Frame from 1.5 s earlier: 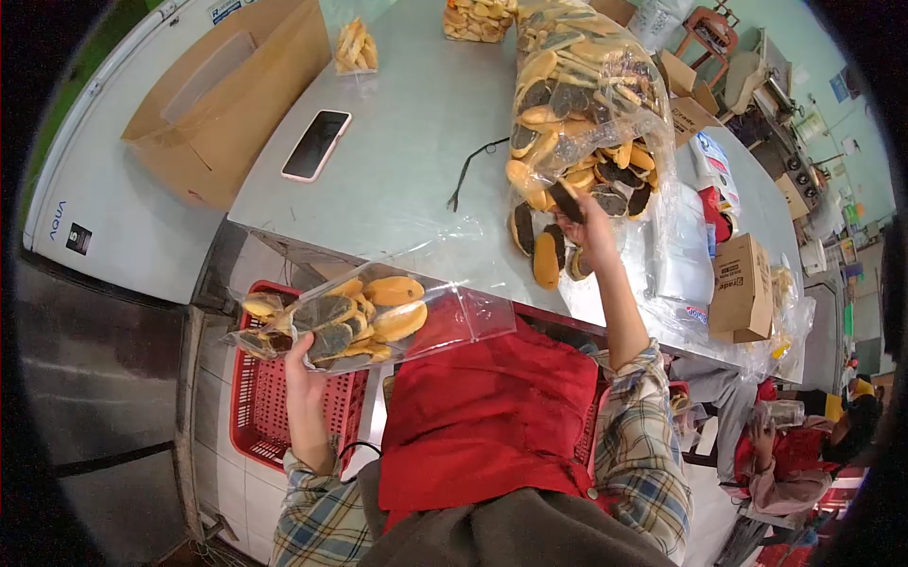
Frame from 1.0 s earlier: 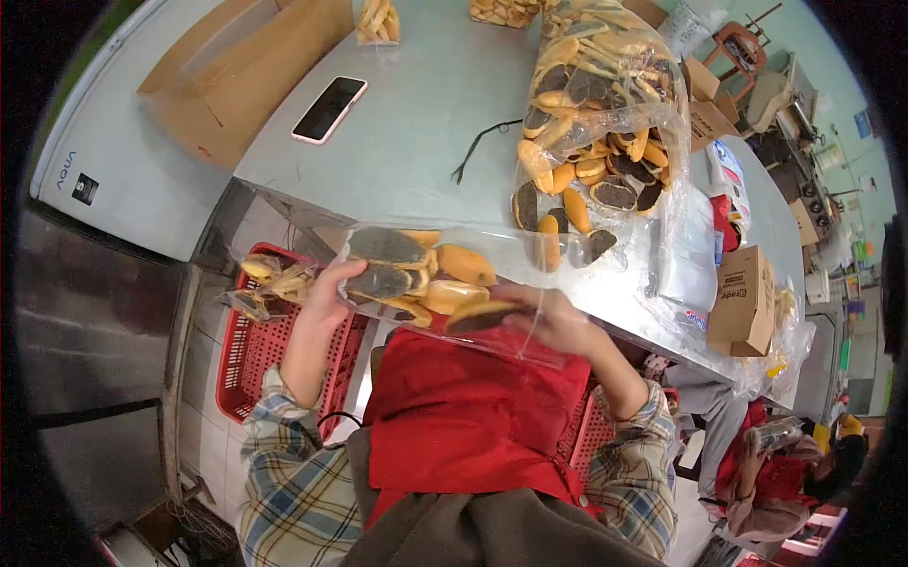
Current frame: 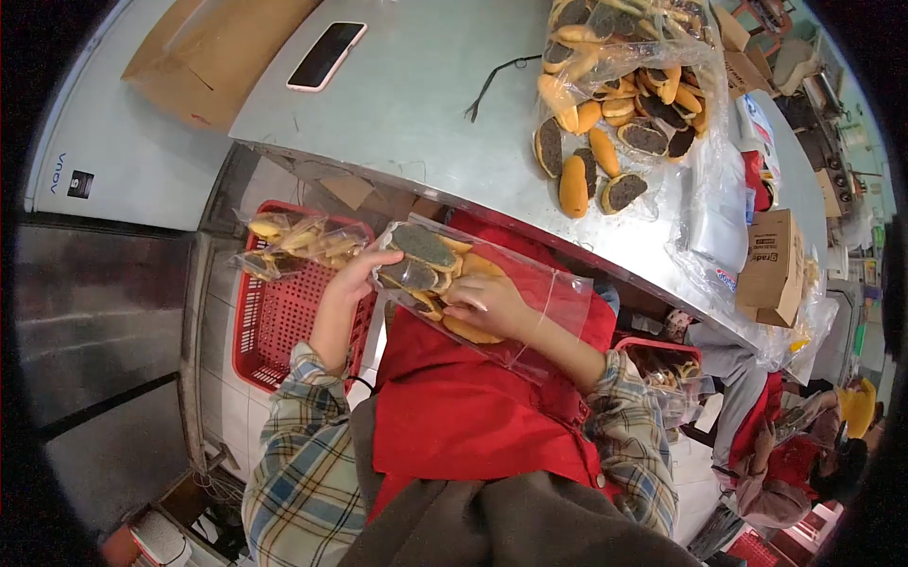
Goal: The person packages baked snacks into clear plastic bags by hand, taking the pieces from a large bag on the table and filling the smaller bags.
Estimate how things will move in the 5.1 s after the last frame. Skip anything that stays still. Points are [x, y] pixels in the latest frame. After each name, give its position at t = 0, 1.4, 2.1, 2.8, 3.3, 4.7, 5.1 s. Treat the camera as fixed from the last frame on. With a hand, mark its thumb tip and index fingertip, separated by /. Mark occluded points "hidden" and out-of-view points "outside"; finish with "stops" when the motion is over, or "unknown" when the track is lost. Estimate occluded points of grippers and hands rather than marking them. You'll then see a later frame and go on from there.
small clear zip bag of snacks: [475, 295] [486, 290] [441, 265] [428, 244] [474, 232] [453, 221] [448, 241]
oval dark-topped bread slice: [471, 329] [470, 313] [449, 294] [438, 267] hidden hidden hidden
oval dark-topped bread slice: [573, 186] [573, 186] [573, 186] [557, 241] [451, 263] [420, 252] [420, 256]
oval dark-topped bread slice: [548, 147] [548, 147] [548, 147] [548, 147] [548, 147] [448, 229] hidden
left hand: [404, 255]/[407, 232] [409, 249]/[417, 245] [345, 260]/[356, 249] [321, 228]/[337, 219] [356, 201]/[377, 186] [437, 245]/[369, 204] [425, 240]/[363, 199]
right hand: [451, 316]/[457, 306] [484, 329]/[480, 295] [576, 239]/[580, 234] [568, 248]/[555, 228] [487, 283]/[517, 209] [479, 250]/[472, 215] [450, 284]/[438, 236]

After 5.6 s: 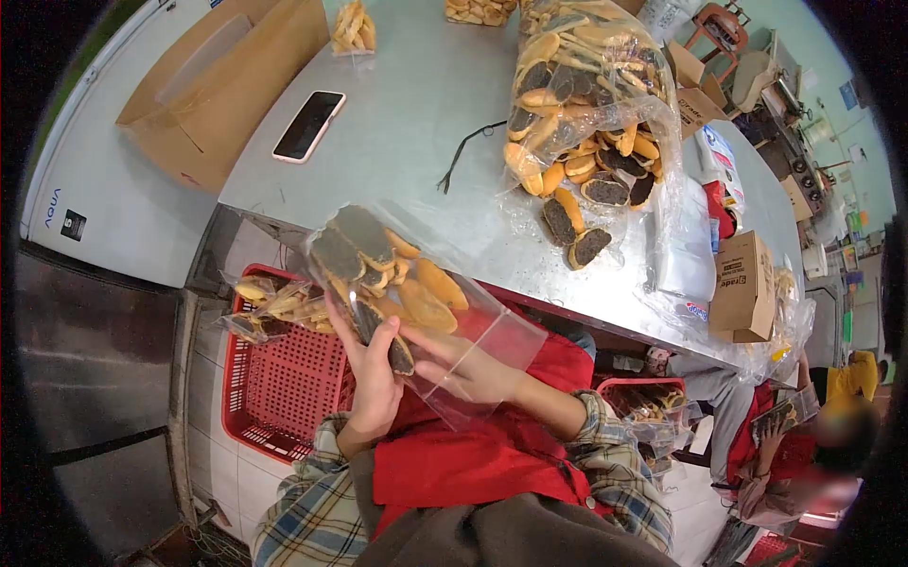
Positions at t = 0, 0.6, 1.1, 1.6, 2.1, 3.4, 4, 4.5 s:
small clear zip bag of snacks: [418, 309] [330, 300] [360, 289] [455, 316] [481, 364] [463, 362] [470, 365] [447, 337]
oval dark-topped bread slice: [384, 337] [314, 337] [350, 327] hidden hidden hidden hidden hidden
oval dark-topped bread slice: hidden hidden [520, 307] [453, 320] [486, 380] [465, 385] [474, 388] [432, 356]
oval dark-topped bread slice: [558, 221] [558, 221] [558, 221] [558, 221] [558, 221] [467, 351] [474, 358] [427, 323]
left hand: [389, 319]/[332, 290] [310, 319]/[264, 313] [351, 310]/[292, 305] [435, 340]/[376, 308] [462, 403]/[490, 353] [442, 397]/[464, 358] [455, 403]/[474, 338] [432, 380]/[418, 308]
right hand: [419, 372]/[401, 327] [555, 159]/[563, 150] [541, 309]/[526, 290] [476, 325]/[480, 280] [502, 364]/[487, 333] [496, 344]/[470, 330] [494, 347]/[469, 340] [561, 212]/[575, 195]

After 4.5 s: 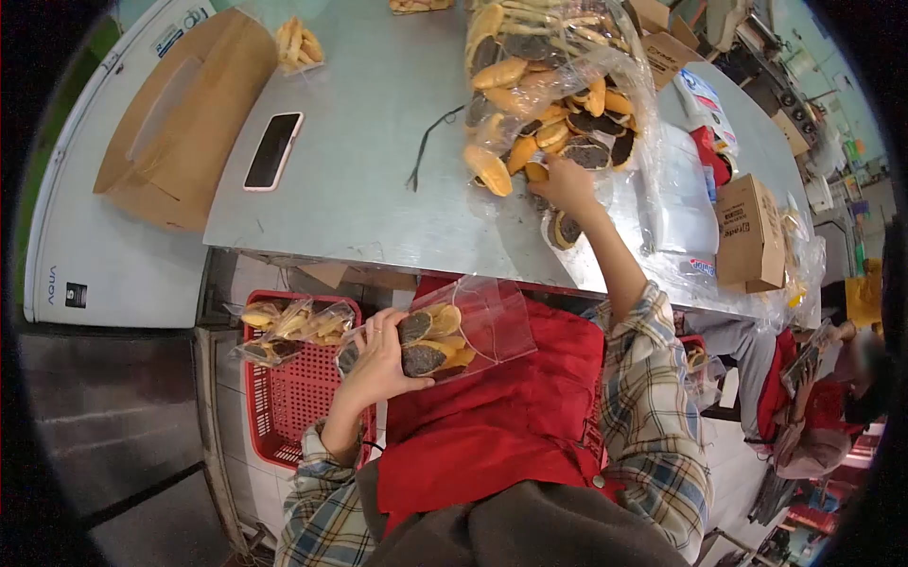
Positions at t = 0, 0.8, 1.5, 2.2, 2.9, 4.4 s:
small clear zip bag of snacks: [437, 337] [468, 370] [480, 368] [486, 362] [472, 361] [428, 318]
oval dark-topped bread slice: [416, 326] [465, 385] hidden hidden hidden hidden
oval dark-topped bread slice: [538, 174] [476, 363] [484, 371] [477, 381] [478, 393] hidden
left hand: [430, 382]/[403, 313] [453, 407]/[458, 365] [469, 420]/[491, 385] [429, 314]/[411, 291] [398, 340]/[389, 324] [336, 334]/[333, 305]
right hand: [538, 187]/[551, 166] [488, 362]/[466, 346] [527, 380]/[495, 352] [518, 389]/[479, 358] [505, 400]/[477, 380] [477, 330]/[457, 295]

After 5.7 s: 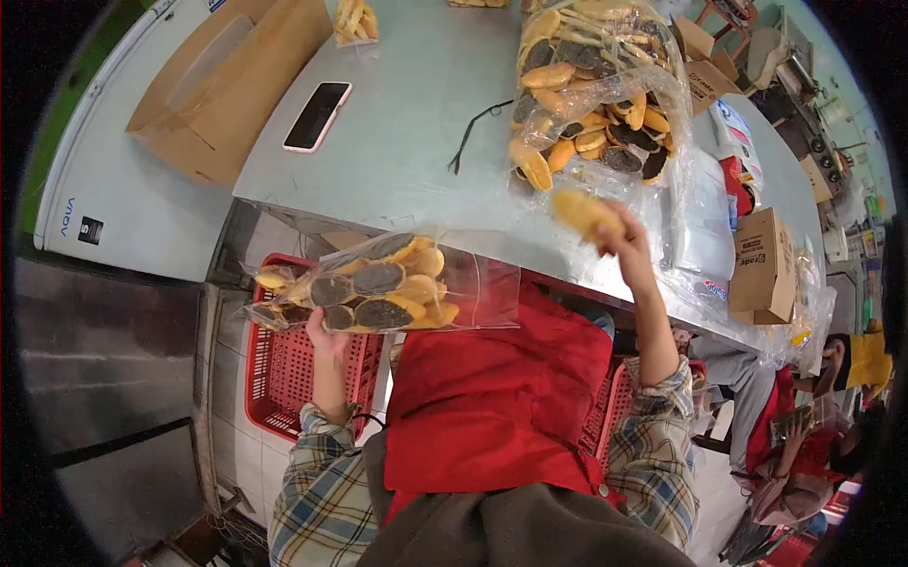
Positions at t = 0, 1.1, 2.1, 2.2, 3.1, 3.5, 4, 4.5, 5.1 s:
small clear zip bag of snacks: [409, 288] [420, 288] [448, 310] [451, 308] [422, 291] [459, 311] [393, 356] [412, 290] [517, 333]
oval dark-topped bread slice: hidden hidden [561, 190] [561, 190] [497, 274] hidden hidden hidden hidden
oval golden bread slice: [532, 166] [532, 166] [532, 166] [532, 166] [532, 166] [532, 166] [530, 166] [525, 270] hidden
left hand: [316, 307]/[327, 288] [331, 311]/[346, 290] [358, 308]/[370, 289] [363, 311]/[374, 289] [338, 306]/[348, 290] [371, 308]/[381, 290] [323, 323]/[333, 304] [332, 311]/[341, 292] [444, 332]/[451, 274]
right hand: [597, 227]/[593, 207] [508, 223]/[504, 199] [488, 324]/[476, 302] [485, 324]/[475, 304] [534, 270]/[523, 254] [487, 334]/[477, 321] [529, 179]/[546, 175] [547, 268]/[540, 249] [547, 342]/[531, 316]

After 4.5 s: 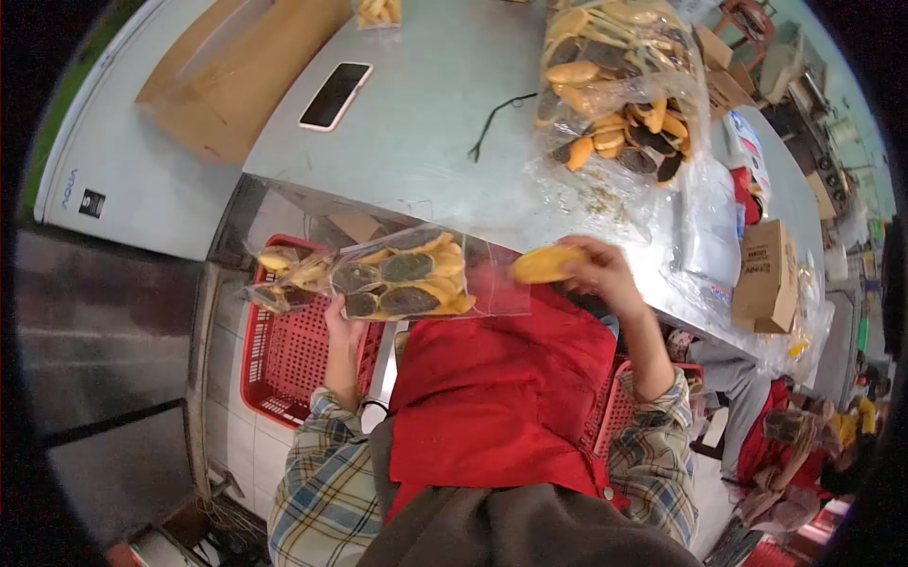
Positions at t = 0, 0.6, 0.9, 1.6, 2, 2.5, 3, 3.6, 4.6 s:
small clear zip bag of snacks: [423, 278] [536, 326] [548, 340] [563, 333] [558, 342] [553, 335] [549, 341] [553, 345] [492, 358]
left hand: [339, 295]/[350, 276] [458, 322]/[469, 263] [506, 376]/[534, 292] [551, 336]/[558, 267] [526, 356]/[550, 279] [522, 344]/[552, 287] [503, 370]/[535, 296] [495, 376]/[539, 310] [468, 341]/[488, 296]
right hand: [569, 262]/[562, 243] [570, 337]/[554, 310] [551, 352]/[547, 333] [610, 306]/[585, 278] [588, 349]/[584, 334] [576, 376]/[570, 347] [554, 360]/[550, 346] [556, 384]/[551, 360] [647, 204]/[642, 194]

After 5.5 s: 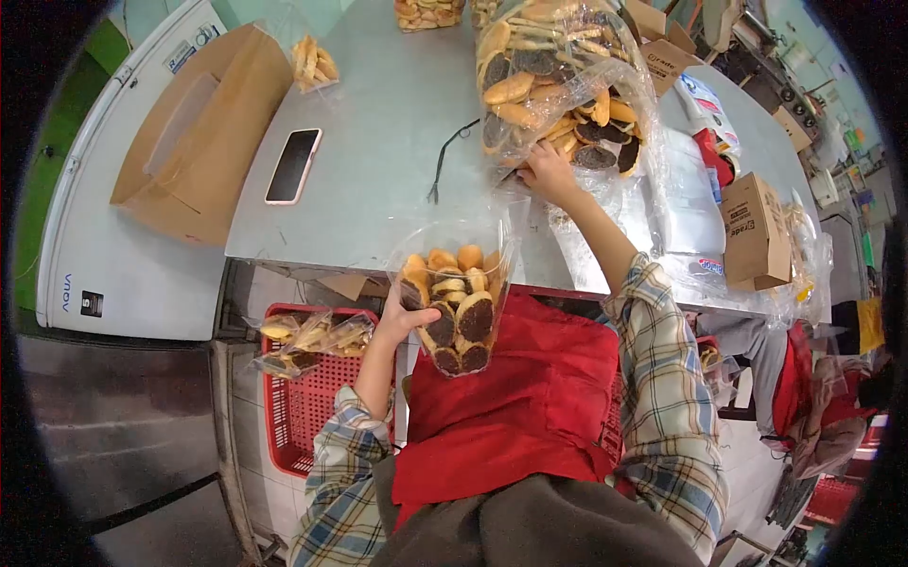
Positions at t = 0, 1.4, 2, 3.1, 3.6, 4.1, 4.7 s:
small clear zip bag of snacks: [454, 295] [512, 321] [503, 320] [472, 290] [499, 307] [481, 293] [467, 287]
oval dark-topped bread slice: hidden hidden hidden [580, 201] [534, 296] [489, 279] [468, 258]
left hand: [439, 312]/[421, 264] [499, 327]/[513, 272] [490, 333]/[511, 281] [456, 315]/[445, 262] [489, 330]/[491, 266] [463, 313]/[461, 268] [456, 299]/[440, 259]
right hand: [526, 171]/[522, 153] [572, 345]/[543, 312] [538, 344]/[544, 327] [597, 212]/[596, 187] [548, 296]/[537, 277] [584, 386]/[595, 358] [619, 352]/[625, 327]

